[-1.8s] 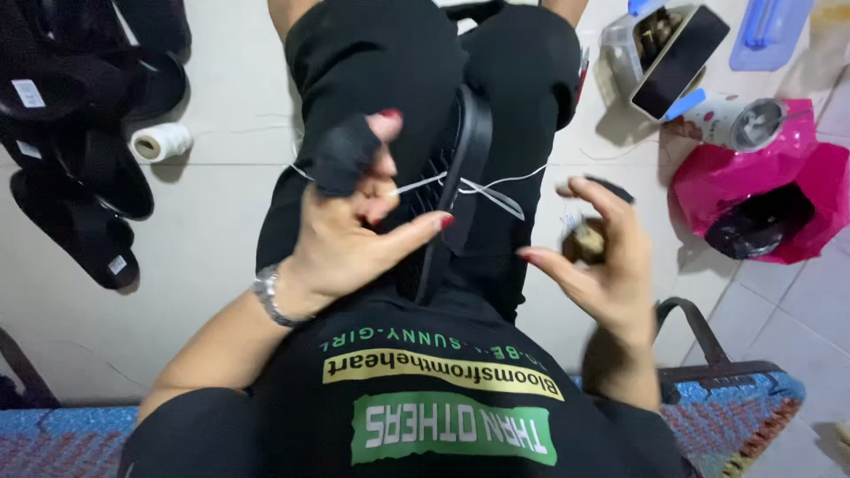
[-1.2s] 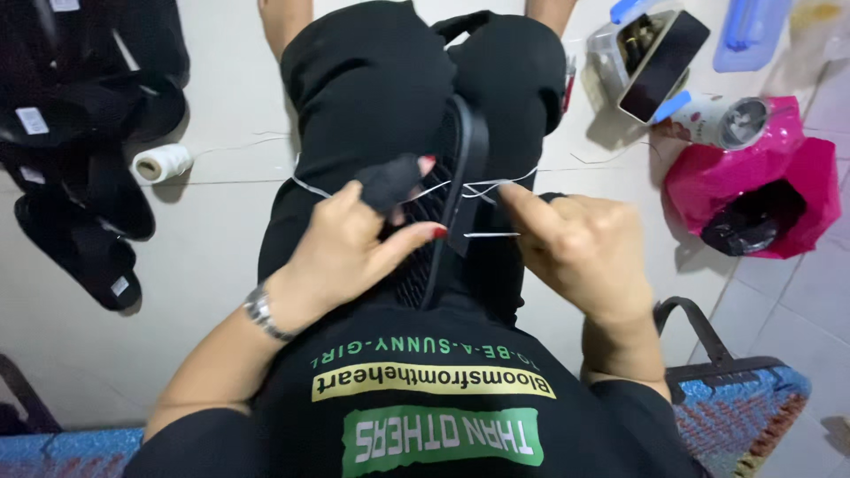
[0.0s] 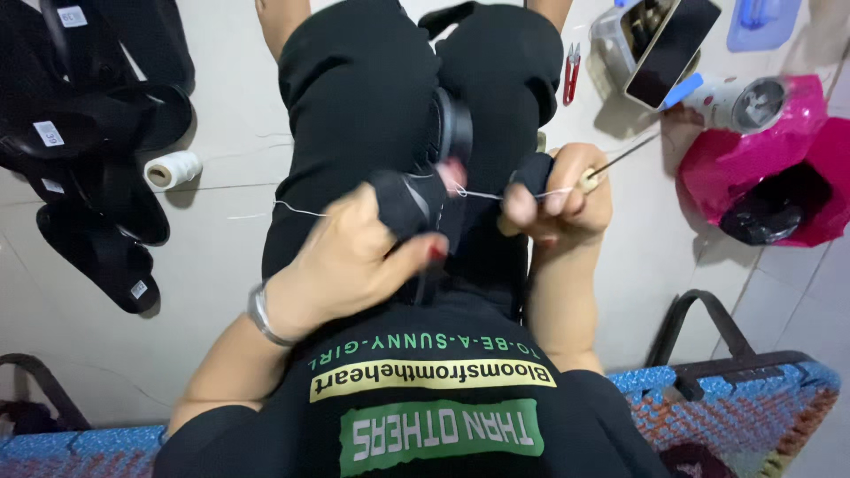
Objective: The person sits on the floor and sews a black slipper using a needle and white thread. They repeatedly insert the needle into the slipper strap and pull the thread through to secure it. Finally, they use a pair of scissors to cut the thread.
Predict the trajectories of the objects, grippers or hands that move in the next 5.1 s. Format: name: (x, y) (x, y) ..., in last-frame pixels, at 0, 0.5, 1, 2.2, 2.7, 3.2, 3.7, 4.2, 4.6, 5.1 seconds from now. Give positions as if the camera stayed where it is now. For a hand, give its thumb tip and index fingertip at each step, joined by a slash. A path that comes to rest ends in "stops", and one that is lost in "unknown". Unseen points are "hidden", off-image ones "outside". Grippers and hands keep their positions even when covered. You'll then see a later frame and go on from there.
black slipper: (445, 193) (445, 193) (445, 193) (435, 171) (441, 196) (441, 196) (444, 196) (446, 193) (448, 199) (441, 195)
wooden-handled awl needle: (584, 182) (549, 158) hidden (478, 153) (528, 193) (501, 177) (468, 185) (551, 215) (596, 199) (520, 229)
white thread: (462, 191) (450, 185) (432, 174) (432, 174) (421, 185) (429, 186) (429, 180) (458, 184) (474, 187) (459, 179)
left hand: (428, 249)/(437, 197) (386, 285)/(344, 312) (200, 194)/(154, 194) (438, 219)/(432, 100) (373, 213)/(367, 213) (383, 212)/(394, 188) (449, 222)/(414, 194) (423, 233)/(372, 172) (464, 237)/(427, 154) (429, 204)/(426, 166)
right hand: (571, 207)/(548, 206) (504, 143)/(507, 157) (554, 197)/(541, 157) (484, 188)/(453, 156) (477, 359)/(520, 340) (483, 225)/(476, 187) (494, 207)/(472, 187) (496, 248)/(534, 194) (550, 218)/(540, 201) (516, 228)/(485, 191)

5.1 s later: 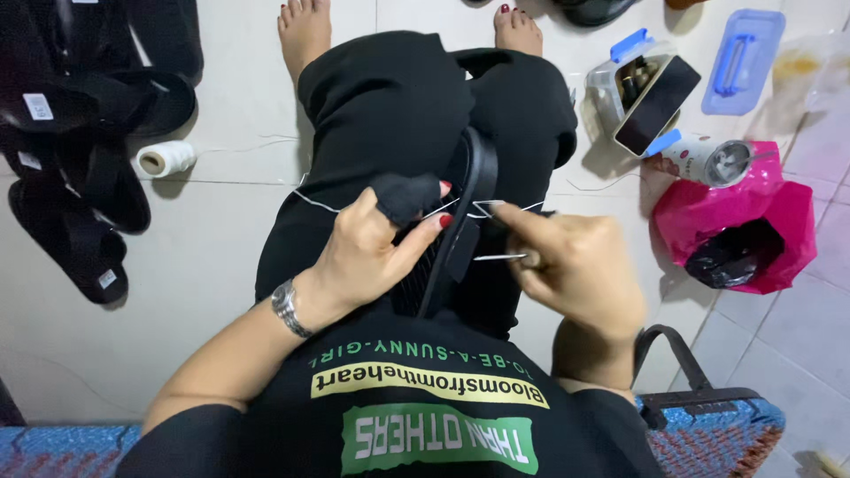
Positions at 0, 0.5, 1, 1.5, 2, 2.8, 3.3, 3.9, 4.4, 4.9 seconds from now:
black slipper: (458, 219) (452, 225) (452, 225) (452, 225) (452, 225) (434, 193) (449, 204) (461, 197) stops
wooden-handled awl needle: (526, 258) (774, 295) (532, 246) (611, 224) (570, 198) (462, 212) (593, 254) (525, 213) (513, 210) (496, 205)
white thread: (475, 206) (469, 216) (470, 210) (469, 214) (463, 208) stops
left hand: (447, 226)/(450, 192) (303, 200)/(287, 211) (426, 252)/(403, 210) (426, 237)/(400, 198) (406, 278)/(363, 305) (423, 280)/(397, 265) (201, 129)/(147, 127) (446, 241)/(471, 127) (447, 240)/(467, 129) (452, 238)/(455, 146)
right hand: (521, 256)/(496, 219) (760, 239)/(771, 234) (494, 251)/(501, 202) (607, 235)/(588, 237) (535, 186)/(538, 198) (435, 205)/(469, 147) (564, 237)/(557, 196) (517, 222)/(489, 204) (518, 218)/(479, 201) (487, 217)/(480, 196)

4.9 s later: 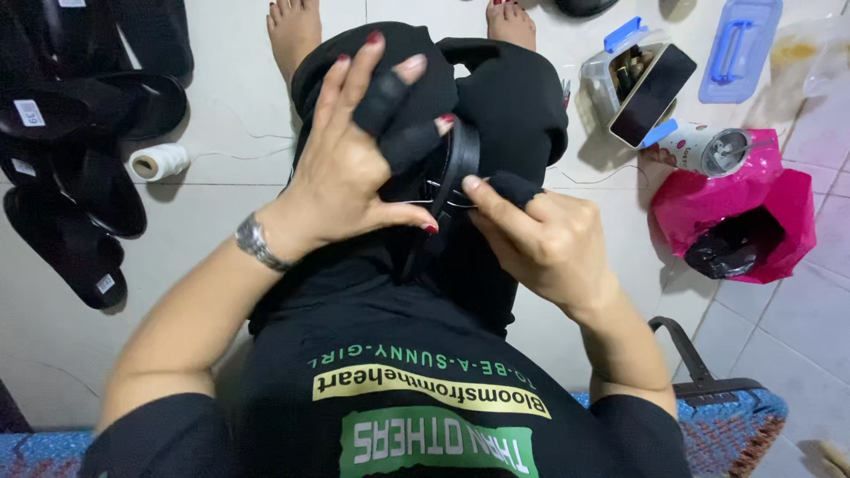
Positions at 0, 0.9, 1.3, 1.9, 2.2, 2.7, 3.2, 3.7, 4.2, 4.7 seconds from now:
wooden-handled awl needle: (486, 202) (494, 228) (549, 259) (538, 248) (581, 249) (551, 235) (572, 206) (600, 189) (519, 210) (522, 209)
white thread: (449, 203) (443, 207) (466, 207) (476, 212) (461, 205) (469, 210) (460, 219) (460, 212) stops
left hand: (442, 237)/(443, 142) (458, 236)/(427, 199) (458, 244)/(437, 166) (459, 246)/(445, 172) (395, 206)/(388, 185) (406, 223)/(404, 184) (444, 234)/(393, 212) (305, 271)/(302, 268) (418, 253)/(439, 128) (454, 245)/(469, 140)
right hand: (478, 214)/(470, 193) (513, 253)/(478, 226) (505, 258)/(503, 245) (522, 251)/(501, 239) (570, 218)/(567, 205) (508, 234)/(520, 193) (561, 216)/(547, 218) (559, 185)/(570, 176) (519, 234)/(496, 203) (521, 236)/(490, 200)

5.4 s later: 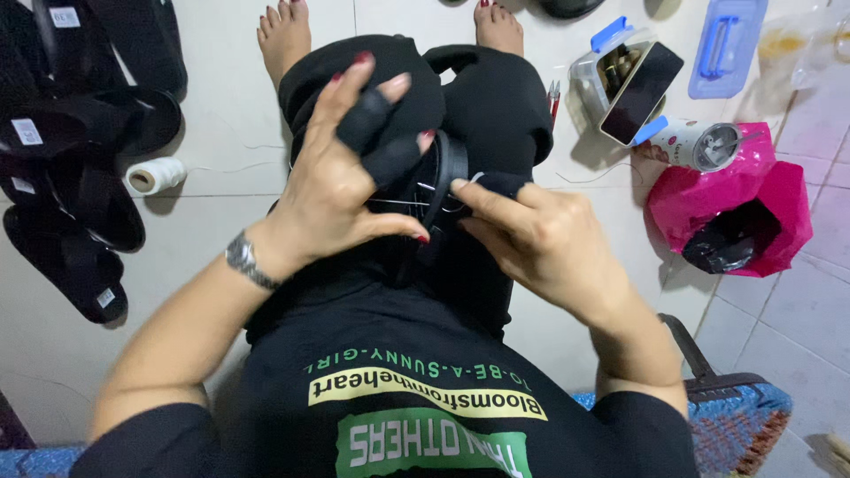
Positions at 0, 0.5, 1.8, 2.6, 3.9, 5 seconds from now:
black slipper: (438, 202) (438, 211) (448, 195) (435, 209) (435, 209) (421, 173)
wooden-handled awl needle: (478, 197) (471, 204) (533, 246) (504, 238) (559, 203) (446, 223)
white thread: (438, 207) (427, 205) (464, 213) (456, 207) (451, 215) (443, 219)
left hand: (432, 235)/(424, 154) (414, 226)/(416, 202) (455, 235)/(442, 188) (392, 222)/(386, 216) (396, 276)/(352, 291) (401, 231)/(390, 238)
right hand: (471, 226)/(465, 198) (477, 223)/(474, 210) (507, 261)/(513, 258) (508, 219)/(496, 210) (531, 194)/(522, 203) (417, 206)/(444, 149)

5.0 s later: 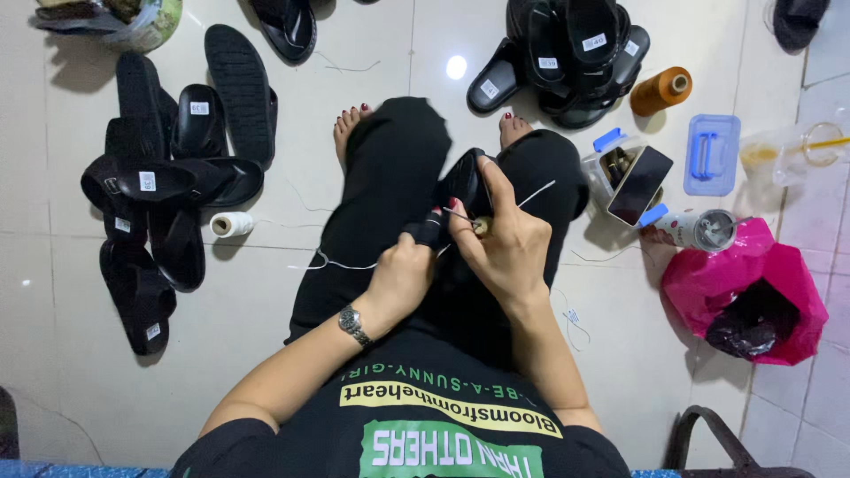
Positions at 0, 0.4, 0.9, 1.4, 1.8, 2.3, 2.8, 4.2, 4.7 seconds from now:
black slipper: (458, 199) (472, 219) (472, 219) (477, 219) (478, 213) (477, 224) (477, 224) (473, 234) (473, 236)
wooden-handled awl needle: (478, 226) (611, 238) (526, 244) (526, 236) (519, 241) (503, 240) (490, 239) (513, 286) (498, 292)
white thread: (372, 266) (372, 266) (372, 266) (372, 266) (372, 266) (456, 255) (459, 241) (468, 269) (467, 270)
left hand: (435, 261)/(425, 267) (306, 197)/(287, 220) (453, 262)/(455, 160) (467, 252)/(474, 173) (473, 248)/(475, 175) (434, 241)/(420, 234) (456, 249)/(454, 235) (477, 259)/(475, 213) (442, 252)/(444, 221)
right hand: (456, 214)/(479, 168) (588, 246)/(601, 224) (517, 255)/(496, 233) (523, 245)/(494, 228) (524, 255)/(487, 230) (501, 252)/(505, 241) (500, 252)/(493, 240) (488, 281)/(495, 267) (507, 276)/(494, 259)

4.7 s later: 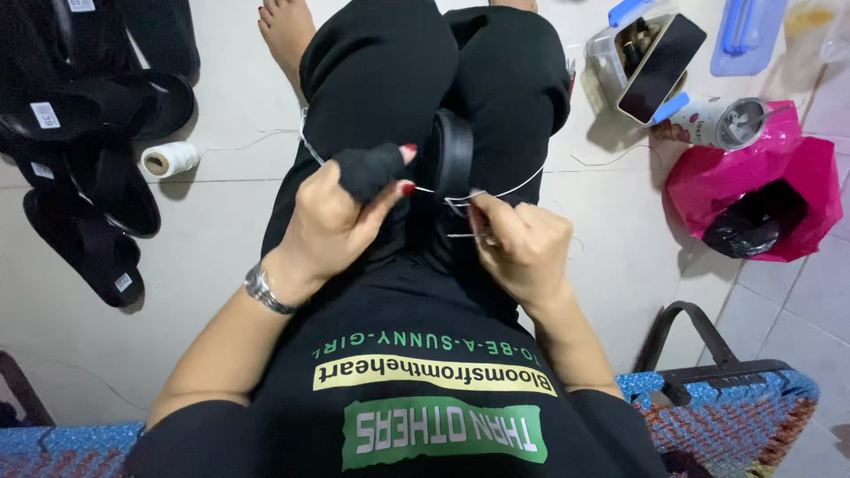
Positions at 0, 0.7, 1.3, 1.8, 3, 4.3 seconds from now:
wooden-handled awl needle: (486, 238) (524, 240) (539, 206) hidden (478, 198) (535, 256)
white thread: (450, 200) (437, 203) (438, 219) (428, 211) (428, 211) (455, 216)
left hand: (412, 200)/(411, 159) (398, 285)/(393, 277) (388, 310)/(332, 319) (158, 129)/(117, 116) (433, 210)/(432, 145) (452, 213)/(441, 167)
right hand: (497, 216)/(480, 198) (478, 237)/(479, 233) (499, 191)/(501, 205) (572, 228)/(561, 191) (485, 222)/(460, 198) (487, 260)/(488, 248)

